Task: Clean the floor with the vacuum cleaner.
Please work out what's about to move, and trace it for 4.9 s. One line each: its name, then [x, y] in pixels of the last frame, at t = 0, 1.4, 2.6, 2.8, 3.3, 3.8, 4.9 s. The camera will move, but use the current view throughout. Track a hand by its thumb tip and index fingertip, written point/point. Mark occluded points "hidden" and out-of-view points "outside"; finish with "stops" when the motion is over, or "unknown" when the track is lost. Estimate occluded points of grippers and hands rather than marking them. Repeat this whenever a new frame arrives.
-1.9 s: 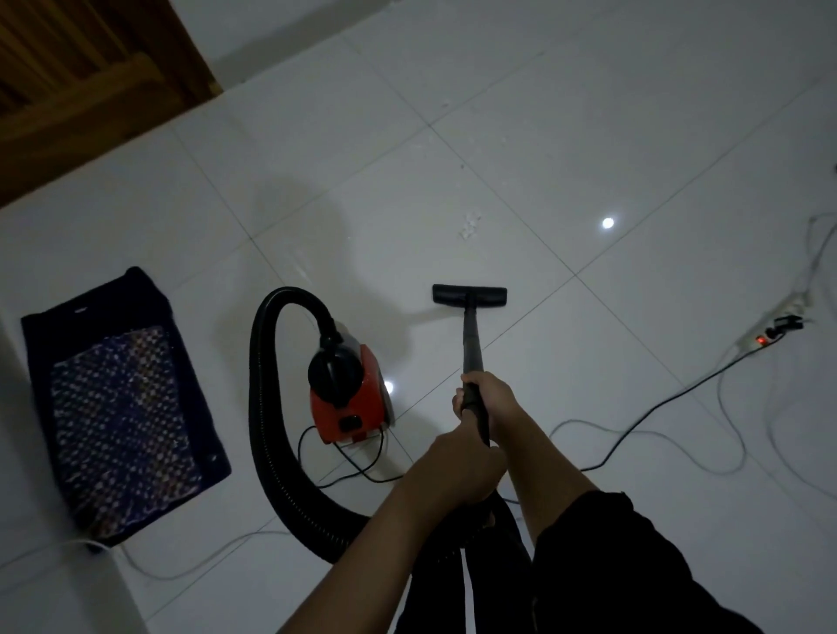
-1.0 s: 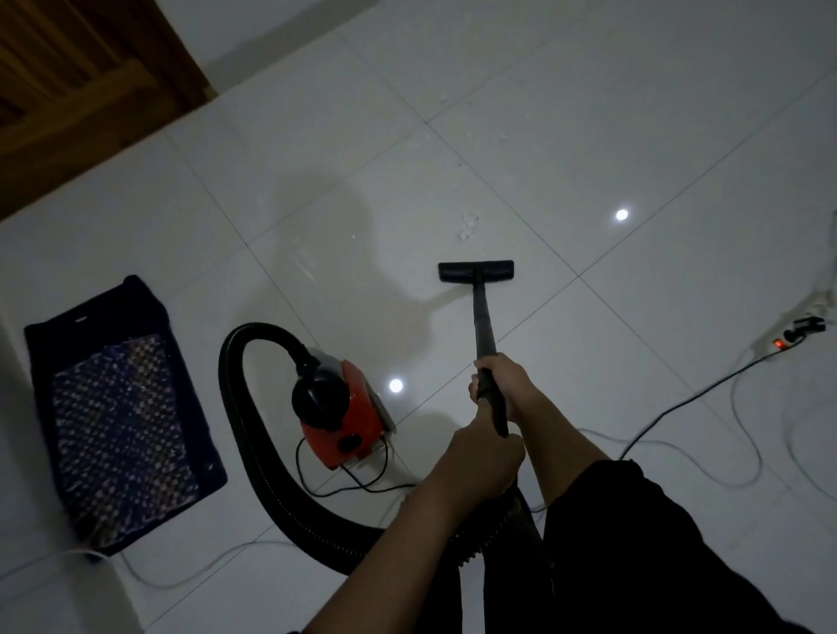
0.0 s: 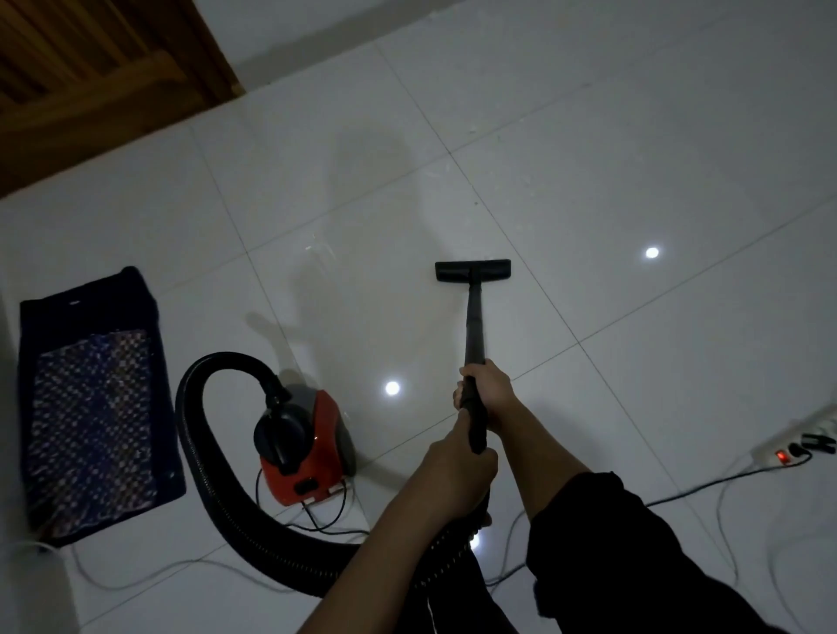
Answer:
black vacuum wand with floor nozzle and hose: [475, 340] [448, 227] [463, 134] [458, 122] [442, 89] [428, 67] [454, 24]
left hand: [486, 446]/[478, 396] [454, 298]/[449, 269] [486, 175]/[475, 154] [480, 165]/[468, 149] [460, 116]/[450, 112] [449, 104]/[433, 91] [475, 49]/[463, 35]
right hand: [460, 377]/[460, 368] [438, 270]/[441, 265] [453, 186]/[456, 181] [449, 174]/[451, 169] [435, 137]/[438, 133] [425, 117]/[430, 113] [449, 84]/[453, 78]

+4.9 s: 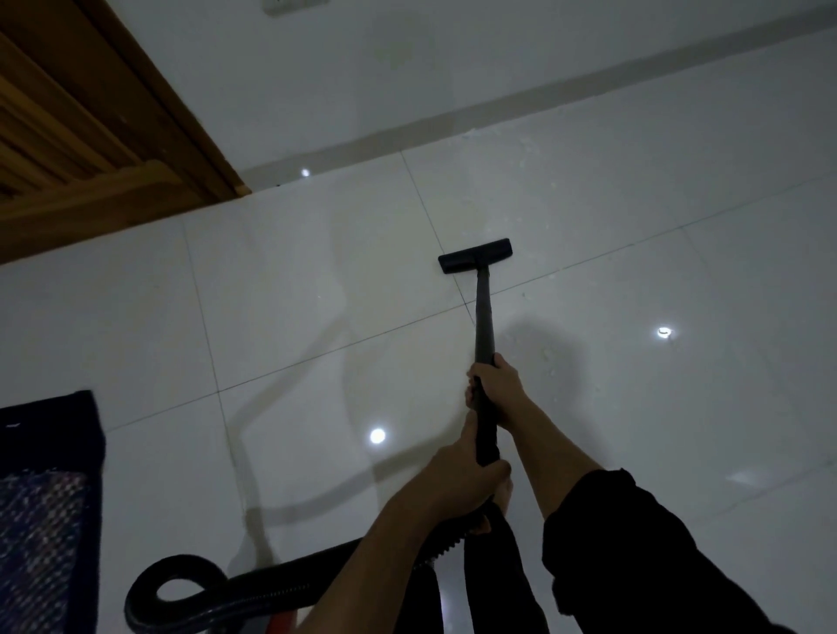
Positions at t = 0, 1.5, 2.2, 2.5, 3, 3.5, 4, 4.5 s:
black vacuum wand with floor nozzle and hose: [484, 336] [519, 198] [545, 166] [544, 157] [523, 139] [518, 134] [522, 134] [524, 143]
red vacuum cleaner canister: [268, 624] [368, 414] [425, 370] [302, 532] stops
left hand: [503, 466]/[492, 396] [570, 275]/[532, 230] [600, 225]/[561, 189] [597, 212]/[559, 181] [562, 196]/[534, 162] [549, 190]/[525, 155] [550, 194]/[526, 160] [556, 201]/[529, 173]
right hand: [468, 377]/[473, 368] [505, 248]/[506, 242] [525, 216]/[523, 214] [528, 207]/[526, 204] [509, 187]/[508, 186] [504, 183]/[504, 178] [507, 183]/[509, 178] [511, 190]/[510, 187]

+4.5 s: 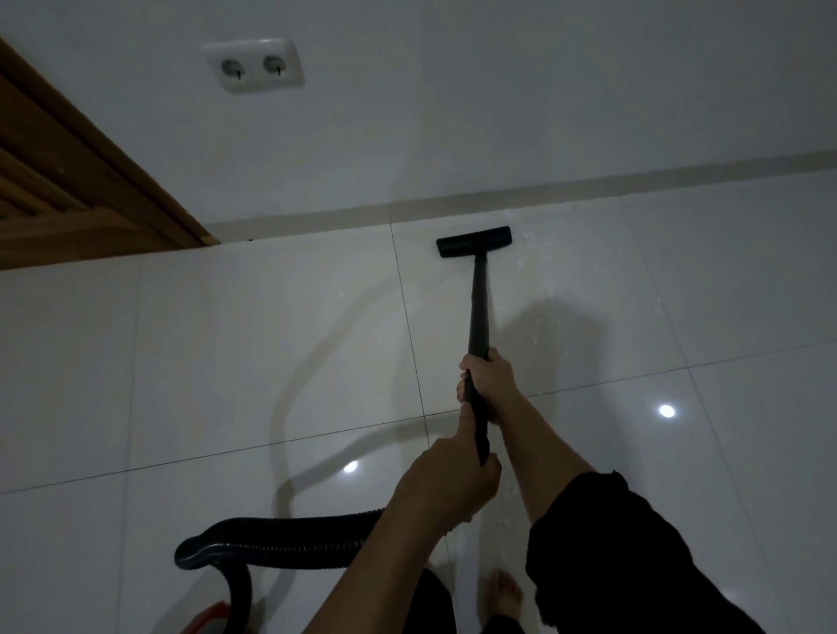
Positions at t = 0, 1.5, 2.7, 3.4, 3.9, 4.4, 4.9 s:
black vacuum wand with floor nozzle and hose: [479, 328] [541, 562] outside outside outside outside outside
left hand: [489, 448]/[468, 386] outside outside outside outside outside outside
right hand: [459, 369]/[462, 359] [507, 572]/[508, 558] outside outside outside outside outside

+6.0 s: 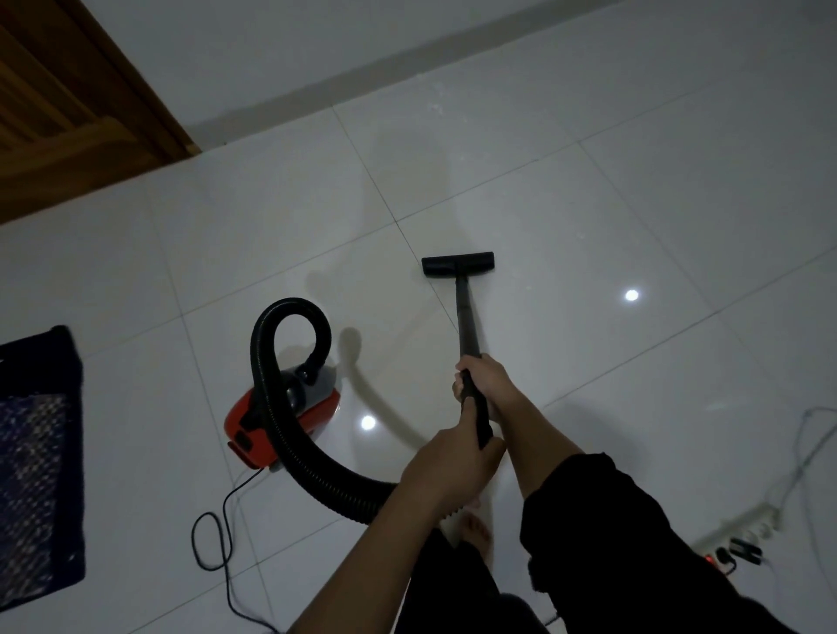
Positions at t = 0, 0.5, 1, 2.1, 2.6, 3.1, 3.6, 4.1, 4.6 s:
black vacuum wand with floor nozzle and hose: [468, 335] [486, 371] [468, 400] [536, 419] [589, 369] [595, 285] [578, 197] [583, 141] [560, 92]
red vacuum cleaner canister: [276, 416] [276, 416] [276, 416] [276, 416] [365, 435] [391, 379] [310, 406] stops
left hand: [495, 435]/[484, 384] [519, 478]/[506, 416] [490, 519]/[479, 461] [561, 557]/[550, 477] [646, 479]/[618, 416] [661, 361]/[632, 316] [641, 245]/[610, 217] [648, 171]/[615, 153] [618, 108]/[591, 94]
right hand: [456, 370]/[462, 366] [471, 403]/[476, 397] [454, 430]/[462, 425] [513, 448]/[519, 442] [563, 402]/[567, 396] [573, 325]/[576, 321] [563, 246]/[565, 242] [568, 191]/[567, 188] [547, 144]/[545, 142]

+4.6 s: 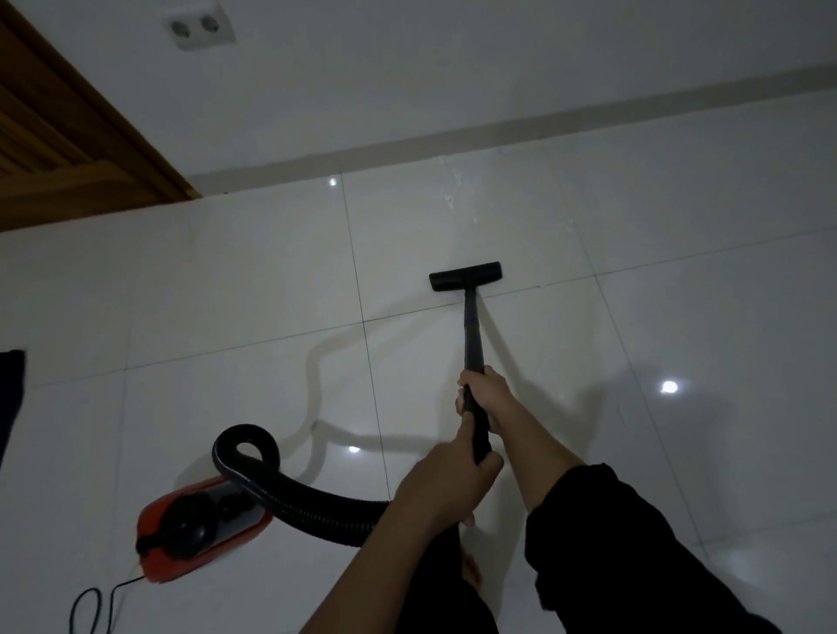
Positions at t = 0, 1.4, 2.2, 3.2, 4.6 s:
black vacuum wand with floor nozzle and hose: [473, 349] [446, 184] [442, 146] [455, 122] [505, 132]
red vacuum cleaner canister: [200, 526] [243, 333] [257, 465] stops
left hand: [496, 452]/[486, 394] [453, 235]/[445, 206] [445, 185]/[436, 162] [457, 154]/[453, 134] [504, 167]/[502, 143]
right hand: [459, 386]/[463, 378] [434, 233]/[439, 228] [430, 190]/[433, 189] [445, 167]/[449, 165] [491, 175]/[497, 172]

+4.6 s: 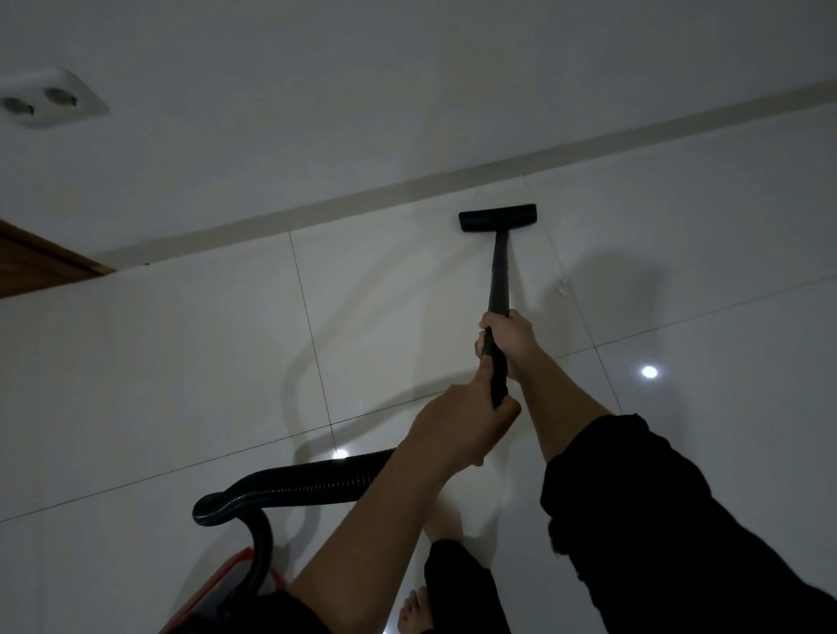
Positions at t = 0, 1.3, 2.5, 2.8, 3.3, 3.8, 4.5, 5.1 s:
black vacuum wand with floor nozzle and hose: [498, 294] [554, 408] [533, 483] [549, 510] [578, 580] outside outside outside
left hand: [507, 396]/[499, 337] [563, 552]/[557, 481] outside/[545, 565] outside/[559, 593] outside outside outside outside
right hand: [479, 330]/[487, 322] [523, 428]/[534, 419] [503, 490]/[507, 478] [514, 507]/[519, 499] [533, 568]/[536, 552] outside/[540, 621] outside outside

